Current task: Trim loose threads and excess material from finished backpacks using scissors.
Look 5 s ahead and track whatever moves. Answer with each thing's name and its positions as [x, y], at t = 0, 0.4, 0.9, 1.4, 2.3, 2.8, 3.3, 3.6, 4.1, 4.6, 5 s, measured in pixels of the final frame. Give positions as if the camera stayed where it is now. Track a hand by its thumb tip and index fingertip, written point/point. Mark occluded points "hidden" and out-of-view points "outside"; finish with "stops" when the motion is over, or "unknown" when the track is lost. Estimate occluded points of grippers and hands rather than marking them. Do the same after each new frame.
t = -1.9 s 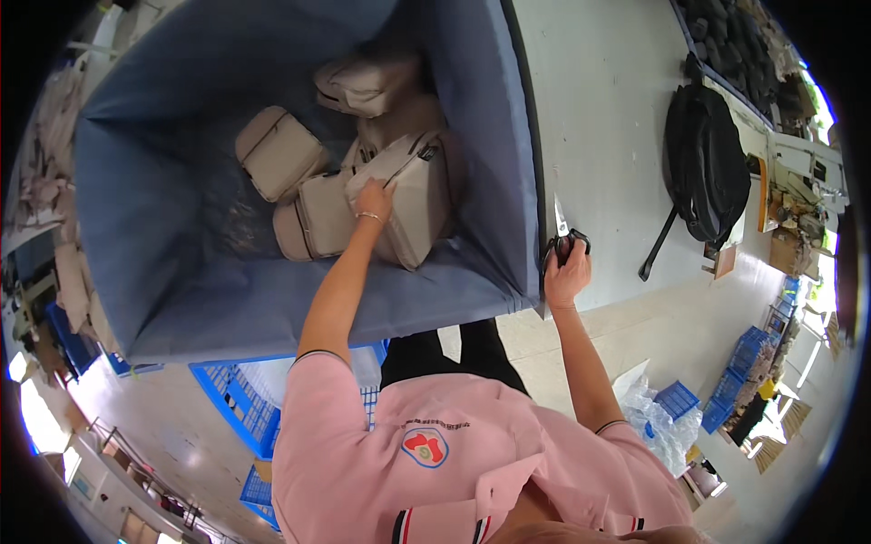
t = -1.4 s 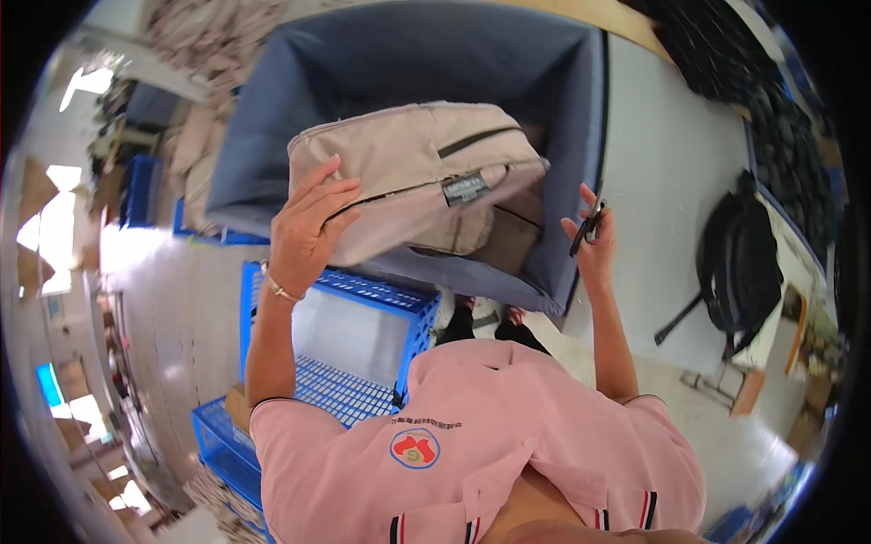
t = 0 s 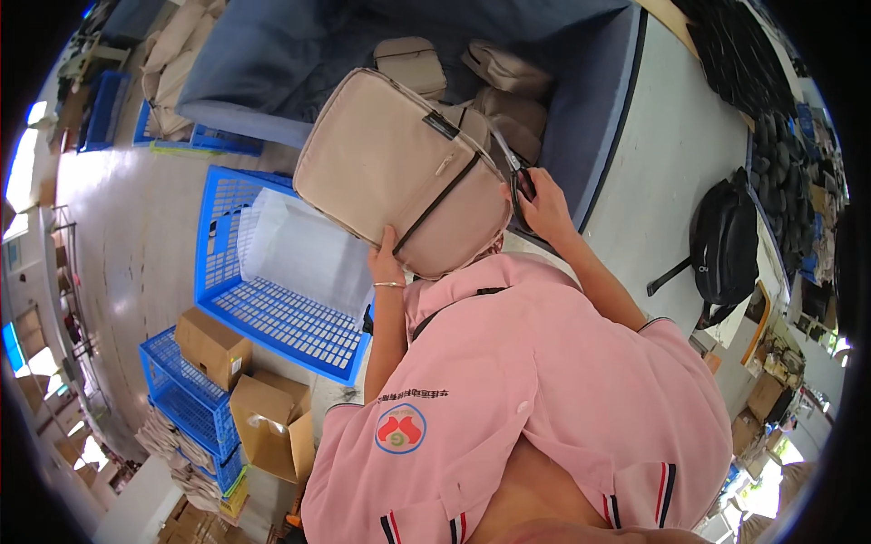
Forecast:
black-handled scissors: [516, 171] [488, 154] [471, 143] [473, 142] [542, 120] [498, 156] [490, 176] [471, 178] [470, 179] [469, 180] [466, 202]
beige backpack: [404, 174] [403, 173] [401, 173] [400, 173] [316, 158] [388, 178] [404, 178] [395, 181] [394, 173] [399, 161] [399, 165]
right hand: [505, 189]/[523, 183] [478, 172]/[507, 155] [466, 165]/[500, 155] [467, 163]/[497, 151] [522, 132]/[533, 138] [499, 184]/[520, 147] [493, 206]/[520, 172] [468, 208]/[502, 182] [461, 203]/[496, 185] [471, 197]/[495, 186] [475, 210]/[493, 203]

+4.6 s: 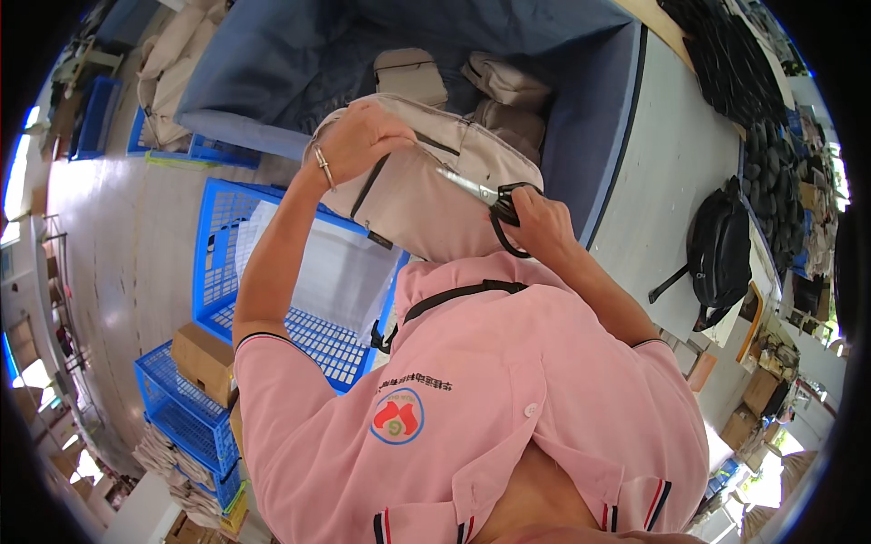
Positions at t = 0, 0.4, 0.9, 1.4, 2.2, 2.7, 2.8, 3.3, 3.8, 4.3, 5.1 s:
black-handled scissors: [493, 200] [491, 222] [551, 192] [536, 210] [517, 195] [547, 183] [559, 189] [541, 178] [512, 151] [467, 107] [544, 212]
beige backpack: [425, 181] [418, 184] [311, 172] [417, 189] [413, 190] [372, 193] [326, 204] [244, 329] [304, 257] stops
beige backpack: [447, 151] [447, 151] [447, 151] [447, 151] [447, 151] [447, 151] [447, 151] [447, 151] [447, 151] [438, 134] [421, 154]
left hand: [406, 141]/[406, 141] [360, 130]/[362, 131] [322, 226]/[315, 226] [509, 247]/[508, 240] [506, 251]/[502, 245] [429, 264]/[425, 265] [334, 300]/[334, 301] [223, 313]/[224, 319] [347, 288]/[343, 287] [333, 227]/[332, 224] [390, 231]/[394, 222]
right hand: [494, 217]/[517, 207] [499, 230]/[518, 224] [528, 212]/[556, 209] [518, 234]/[545, 227] [502, 210]/[532, 216] [538, 192]/[549, 208] [548, 194]/[557, 211] [529, 177]/[538, 193] [502, 159]/[513, 159] [455, 119]/[467, 116] [519, 227]/[524, 216]

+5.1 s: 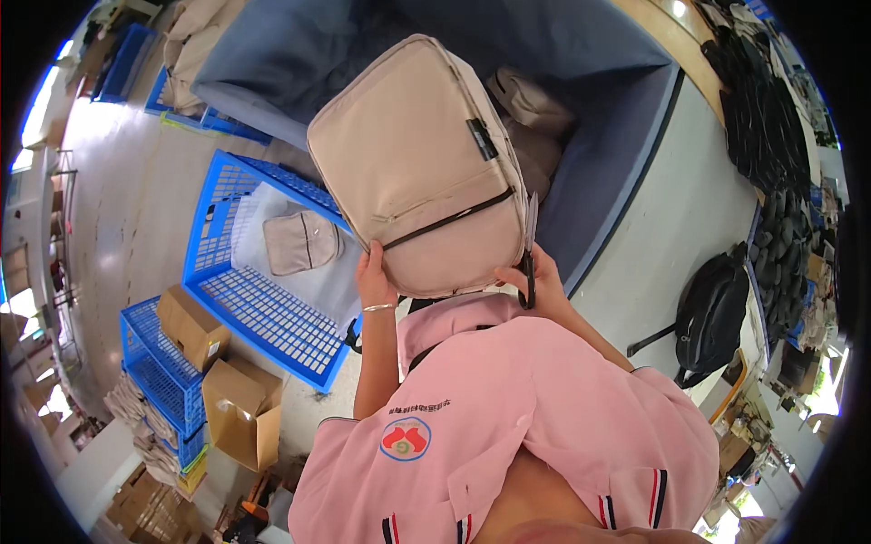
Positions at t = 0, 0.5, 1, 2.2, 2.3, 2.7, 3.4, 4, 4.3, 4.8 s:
black-handled scissors: [528, 256] [544, 243] [523, 228] [535, 211] [510, 205] [521, 157] [478, 169] [466, 177] [474, 191] [566, 149]
beige backpack: [419, 170] [435, 200] [430, 200] [339, 182] [354, 201] [388, 204] [378, 212] [378, 214] [384, 210] [315, 190]
left hand: [375, 243]/[381, 233] [387, 267]/[393, 257] [383, 268]/[390, 257] [270, 244]/[267, 228] [286, 228]/[284, 212] [321, 193]/[321, 183] [324, 209]/[327, 193] [333, 214]/[333, 198] [309, 189]/[316, 176] [210, 257]/[209, 245]
right hand: [498, 267]/[507, 256] [525, 265]/[546, 258] [506, 251]/[535, 244] [513, 239]/[544, 209] [505, 235]/[535, 196] [528, 194]/[553, 143] [504, 206]/[515, 154] [491, 208]/[505, 166] [494, 207]/[509, 180] [520, 176]/[556, 152]

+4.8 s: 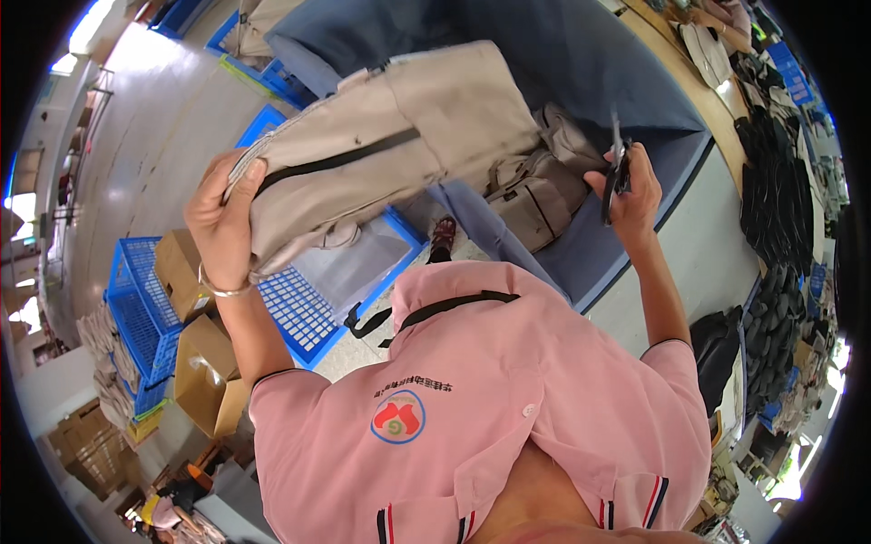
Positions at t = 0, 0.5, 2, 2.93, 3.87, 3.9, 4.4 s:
black-handled scissors: [616, 163] [532, 220] [540, 237] [596, 225] [541, 198] stops
beige backpack: [381, 150] [431, 179] [392, 188] [433, 170] [458, 185] stops
left hand: [278, 165]/[279, 154] [493, 235]/[498, 224] [397, 195]/[393, 203] [490, 243]/[488, 235] [490, 279]/[481, 271] stops
right hand: [575, 178]/[608, 165] [519, 234]/[538, 237] [525, 236]/[536, 236] [584, 222]/[581, 233] [528, 215]/[556, 213] [529, 215]/[555, 214] [525, 218]/[551, 219]

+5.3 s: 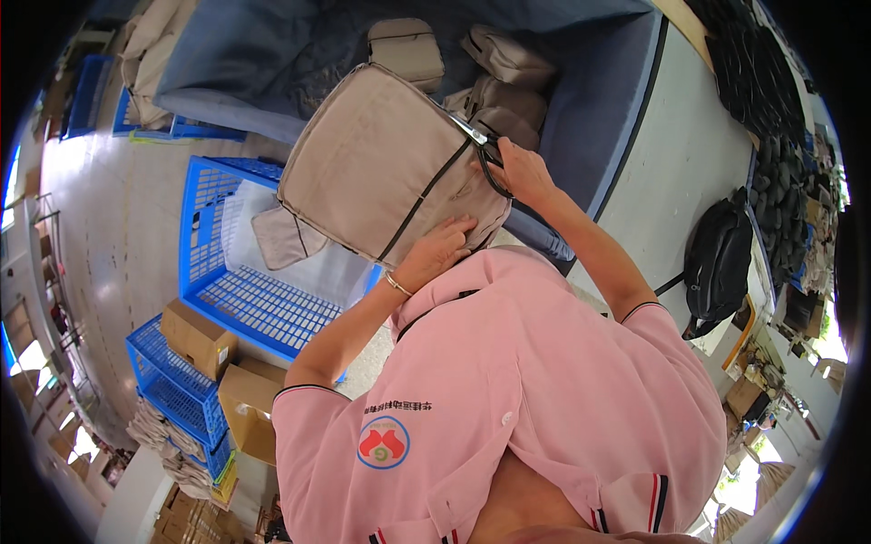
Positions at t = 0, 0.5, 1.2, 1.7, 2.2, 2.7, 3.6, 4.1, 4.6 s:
black-handled scissors: [482, 141] [478, 135] [471, 124] [464, 122] [521, 150] [546, 202] [558, 40] [551, 146] [569, 186]
beige backpack: [392, 167] [390, 168] [392, 169] [391, 173] [249, 276] [256, 254] stops
left hand: [467, 254]/[456, 247] [468, 250]/[459, 243] [363, 222]/[360, 214] [352, 228]/[352, 221] [228, 329]/[239, 321] [335, 129]/[333, 138] [590, 79]/[598, 60] [479, 162]/[517, 149] [443, 227]/[453, 208]
right hand: [478, 164]/[504, 153] [475, 157]/[501, 147] [464, 146]/[495, 133] [465, 140]/[490, 133] [509, 155]/[528, 172] [539, 211]/[553, 215] [540, 84]/[477, 78] [537, 146]/[511, 143] [548, 186]/[530, 185]

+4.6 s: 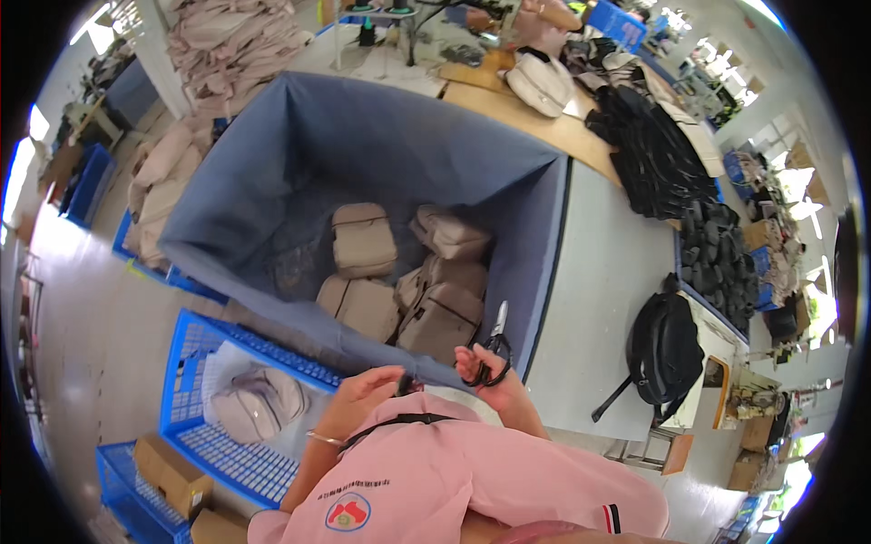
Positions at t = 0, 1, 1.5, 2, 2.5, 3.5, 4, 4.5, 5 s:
black-handled scissors: [494, 343] [460, 343] [478, 366] [472, 356] [430, 226] [321, 260] [324, 273] [311, 282] [310, 285]
beige backpack: [363, 239] [363, 239] [370, 246] [357, 220] [266, 186] [279, 304] [279, 302] [273, 297] [271, 297]
left hand: [396, 389]/[403, 375] [338, 271]/[334, 271] [353, 270]/[346, 281] [360, 209]/[354, 218] [212, 207]/[194, 197] [168, 306]/[163, 286] [232, 265]/[229, 257] stops
right hand: [477, 347]/[464, 349] [455, 354]/[462, 353] [466, 372]/[474, 371] [463, 366]/[469, 364] [392, 239]/[422, 222] [310, 290]/[321, 276] [321, 291]/[334, 279] [313, 306]/[330, 277] [312, 309]/[330, 284]

